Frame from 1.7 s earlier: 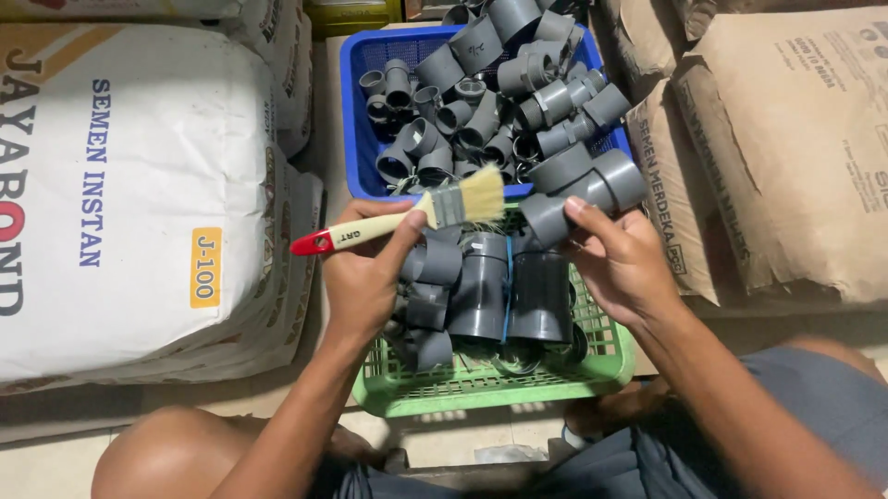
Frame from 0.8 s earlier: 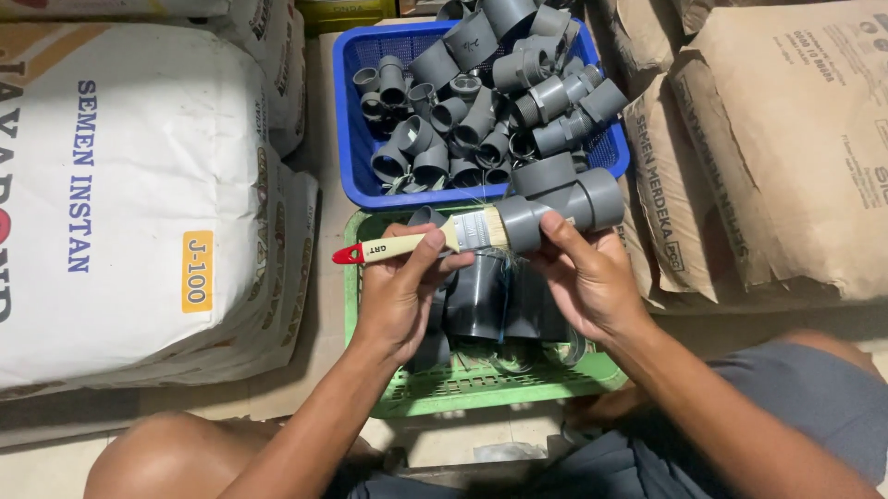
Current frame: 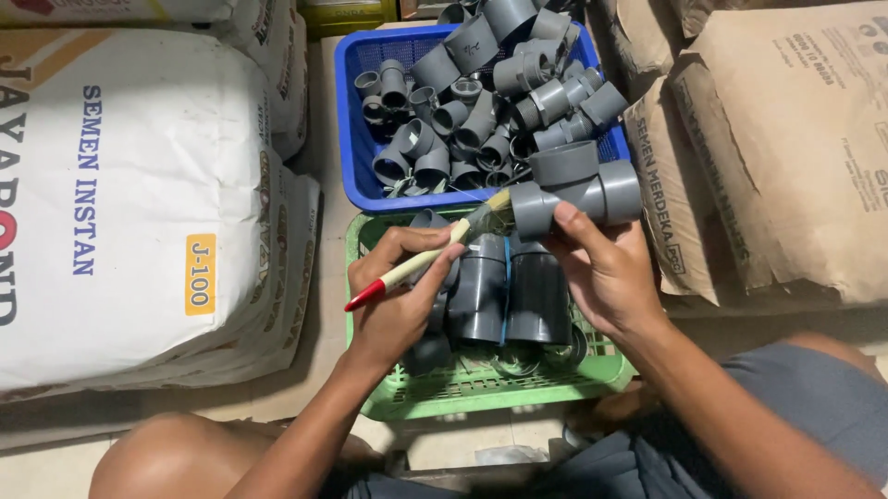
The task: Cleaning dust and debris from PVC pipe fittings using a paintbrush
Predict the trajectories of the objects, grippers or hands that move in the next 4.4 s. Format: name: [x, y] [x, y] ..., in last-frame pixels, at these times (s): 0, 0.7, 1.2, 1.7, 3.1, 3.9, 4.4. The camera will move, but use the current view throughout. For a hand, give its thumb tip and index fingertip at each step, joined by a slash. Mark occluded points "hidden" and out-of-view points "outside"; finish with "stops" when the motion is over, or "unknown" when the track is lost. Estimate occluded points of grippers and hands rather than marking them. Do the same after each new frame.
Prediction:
paintbrush with red-tipped cream handle: [437, 249] [442, 254] [436, 245] [439, 248] [459, 291] [459, 283] [459, 279]
gray PVC tee fitting: [574, 191] [540, 213] [553, 207] [544, 215] [537, 217] [555, 201] [558, 199]
left hand: [460, 247]/[448, 242] [471, 257]/[456, 242] [457, 246]/[446, 235] [466, 254]/[450, 238] [489, 268]/[489, 273] [480, 257]/[482, 265] [480, 265]/[480, 266]
right hand: [560, 208]/[578, 189] [540, 224]/[539, 204] [548, 227]/[553, 207] [555, 211]/[532, 213] [548, 224]/[536, 217] [565, 210]/[546, 205] [568, 204]/[553, 198]

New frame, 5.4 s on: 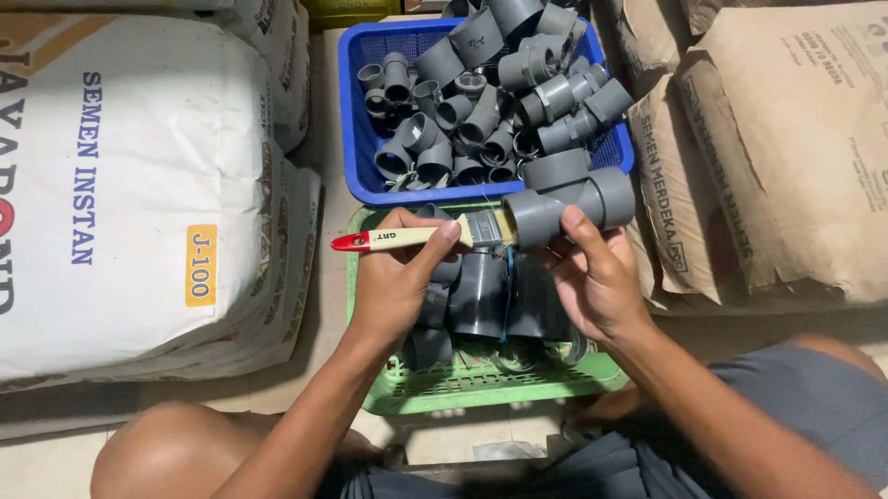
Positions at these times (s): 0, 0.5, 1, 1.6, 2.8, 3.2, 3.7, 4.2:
paintbrush with red-tipped cream handle: [437, 233] [429, 229] [441, 235] [399, 206] [442, 233] [422, 222] [429, 228] [412, 216]
gray PVC tee fitting: [568, 198] [596, 184] [570, 200] [560, 206] [562, 199] [548, 217] [549, 217] [575, 204]
left hand: [462, 226]/[450, 229] [446, 222]/[435, 222] [467, 231]/[452, 228] [409, 203]/[405, 192] [470, 238]/[460, 217] [451, 222]/[442, 205] [455, 233]/[446, 212] [440, 215]/[432, 203]
right hand: [572, 212]/[574, 198] [601, 190]/[593, 179] [576, 212]/[568, 200] [535, 241]/[552, 192] [554, 214]/[558, 188] [533, 222]/[539, 198] [541, 219]/[538, 201] [592, 194]/[569, 187]

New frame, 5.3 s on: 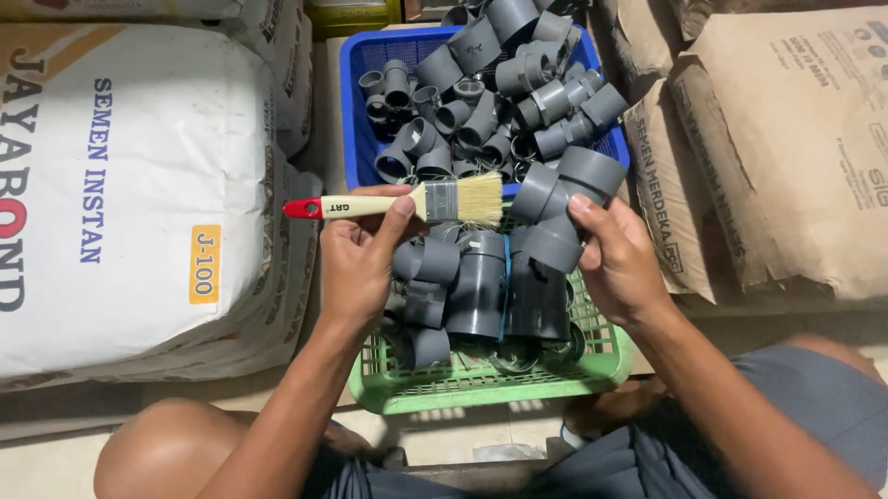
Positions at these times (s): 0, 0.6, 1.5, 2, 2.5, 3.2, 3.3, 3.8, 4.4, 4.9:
paintbrush with red-tipped cream handle: [394, 205] [432, 225] [440, 225] [427, 222] [431, 224] [406, 206] [413, 210] [420, 215] [433, 223] [403, 210]
gray PVC tee fitting: [569, 207] [538, 234] [533, 235] [535, 230] [539, 232] [579, 197] [571, 206] [554, 223] [569, 204] [519, 250]
left hand: [409, 200]/[410, 191] [448, 224]/[450, 210] [462, 227]/[459, 211] [444, 225]/[445, 208] [448, 224]/[451, 208] [406, 199]/[416, 188] [416, 207]/[423, 195] [427, 215]/[433, 200] [448, 223]/[450, 206] [423, 203]/[425, 191]
right hand: [572, 196]/[559, 188] [551, 223]/[532, 216] [537, 231]/[525, 206] [545, 225]/[528, 206] [548, 228]/[534, 201] [587, 191]/[576, 177] [582, 204]/[571, 193] [543, 232]/[548, 198] [554, 213]/[570, 190] [511, 272]/[524, 223]

